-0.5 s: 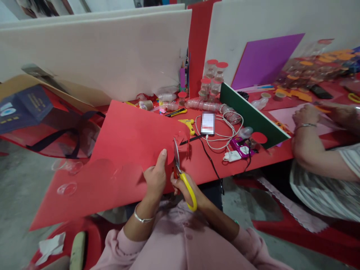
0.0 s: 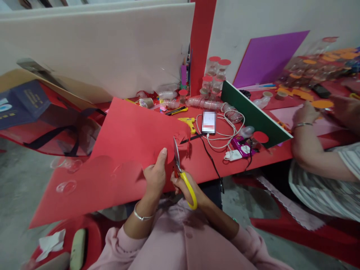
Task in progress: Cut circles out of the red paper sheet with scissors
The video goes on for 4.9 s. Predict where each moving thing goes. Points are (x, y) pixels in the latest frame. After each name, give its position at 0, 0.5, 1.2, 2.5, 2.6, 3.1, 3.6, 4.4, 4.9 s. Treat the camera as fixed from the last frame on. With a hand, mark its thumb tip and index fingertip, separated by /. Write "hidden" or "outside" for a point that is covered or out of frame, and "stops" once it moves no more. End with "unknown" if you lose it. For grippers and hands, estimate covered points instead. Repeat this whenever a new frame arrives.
yellow-handled scissors: (181, 172) (180, 171) (180, 172) (181, 174) (181, 174) (182, 176) (182, 177) stops
red paper sheet: (139, 135) (140, 135) (140, 134) (143, 132) (143, 133) (144, 133) (147, 133) (151, 135) (154, 136)
small red circle: (166, 154) (165, 154) (164, 154) (163, 156) (163, 156) (162, 158) (162, 158) (161, 160) (163, 162)
left hand: (165, 150)/(165, 161) (166, 150)/(165, 157) (164, 151)/(157, 168) (163, 151)/(156, 164) (162, 151)/(155, 163) (162, 151)/(158, 160) unknown
right hand: (170, 178)/(172, 182) (171, 178)/(172, 182) (171, 179)/(174, 184) (173, 181)/(180, 187) (173, 182)/(180, 187) (173, 184)/(181, 191) (174, 185)/(182, 192) (175, 186)/(184, 191) (174, 187)/(179, 190)

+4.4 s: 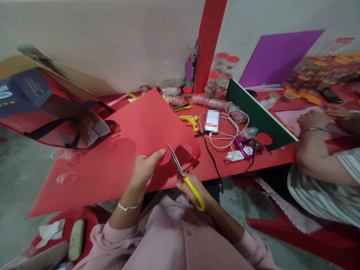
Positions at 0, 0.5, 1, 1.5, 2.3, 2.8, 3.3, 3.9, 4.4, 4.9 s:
yellow-handled scissors: (184, 177) (183, 177) (183, 175) (183, 175) (183, 178) (182, 176) (179, 176) (179, 176) (190, 193) (212, 147)
red paper sheet: (154, 130) (157, 132) (161, 133) (162, 134) (164, 136) (169, 134) (166, 131) (164, 135) (129, 124) (147, 119)
small red circle: (163, 157) (165, 159) (167, 161) (166, 161) (165, 164) (165, 158) (164, 157) (165, 160) hidden hidden
left hand: (165, 151)/(163, 153) (167, 153)/(161, 161) (169, 154)/(155, 166) (168, 155)/(153, 166) (167, 157)/(153, 167) (163, 151)/(156, 160) (165, 150)/(161, 155) (167, 155)/(166, 159) (145, 139)/(133, 151) (161, 149)/(155, 151)
right hand: (176, 184)/(184, 189) (175, 185)/(180, 187) (175, 182)/(177, 184) (174, 183)/(178, 185) (174, 185)/(180, 190) (172, 181)/(175, 185) (167, 184)/(167, 186) (170, 184)/(170, 189) (179, 200)/(182, 198) (191, 141)/(195, 145)

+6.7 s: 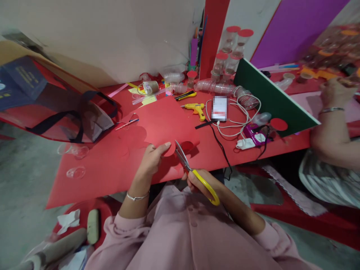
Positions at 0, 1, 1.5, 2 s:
red paper sheet: (168, 129) (188, 123) (188, 126) (187, 127)
small red circle: (168, 149) (181, 152) stops
left hand: (170, 143)/(160, 153) (184, 145)/(178, 149) stops
right hand: (186, 173)/(189, 185) (189, 168)/(188, 179) stops

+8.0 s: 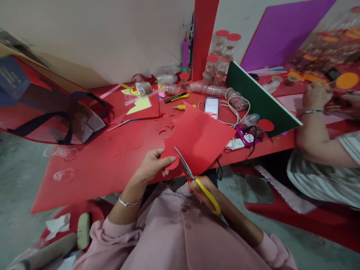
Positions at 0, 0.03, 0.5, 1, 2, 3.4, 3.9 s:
yellow-handled scissors: (195, 179) (195, 179) (199, 180) (203, 180) (182, 176) (179, 171) (180, 170)
red paper sheet: (198, 140) (199, 140) (203, 140) (208, 143) (196, 146) (196, 150) (197, 150)
small red circle: (172, 162) (172, 162) (174, 163) (177, 162) (167, 143) (169, 148) (168, 149)
left hand: (178, 158)/(173, 160) (178, 158)/(173, 160) (181, 160)/(175, 161) (182, 159)/(175, 161) (173, 141)/(170, 143) (175, 145)/(171, 153) (174, 146)/(171, 153)
right hand: (190, 182)/(194, 194) (190, 182)/(195, 194) (194, 182)/(202, 196) (202, 182)/(208, 194) (189, 175)/(170, 189) (179, 169)/(167, 180) (180, 168)/(170, 181)

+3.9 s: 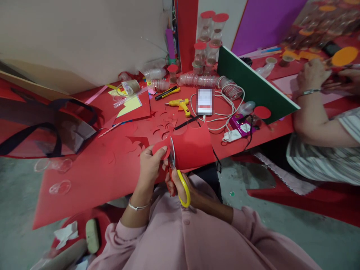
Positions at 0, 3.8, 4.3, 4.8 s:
yellow-handled scissors: (176, 171) hidden hidden (183, 166)
red paper sheet: (191, 148) (192, 157) (189, 152) (185, 149)
left hand: (167, 147)/(165, 154) (172, 149)/(171, 152) (172, 144)/(170, 149) (171, 140)/(169, 145)

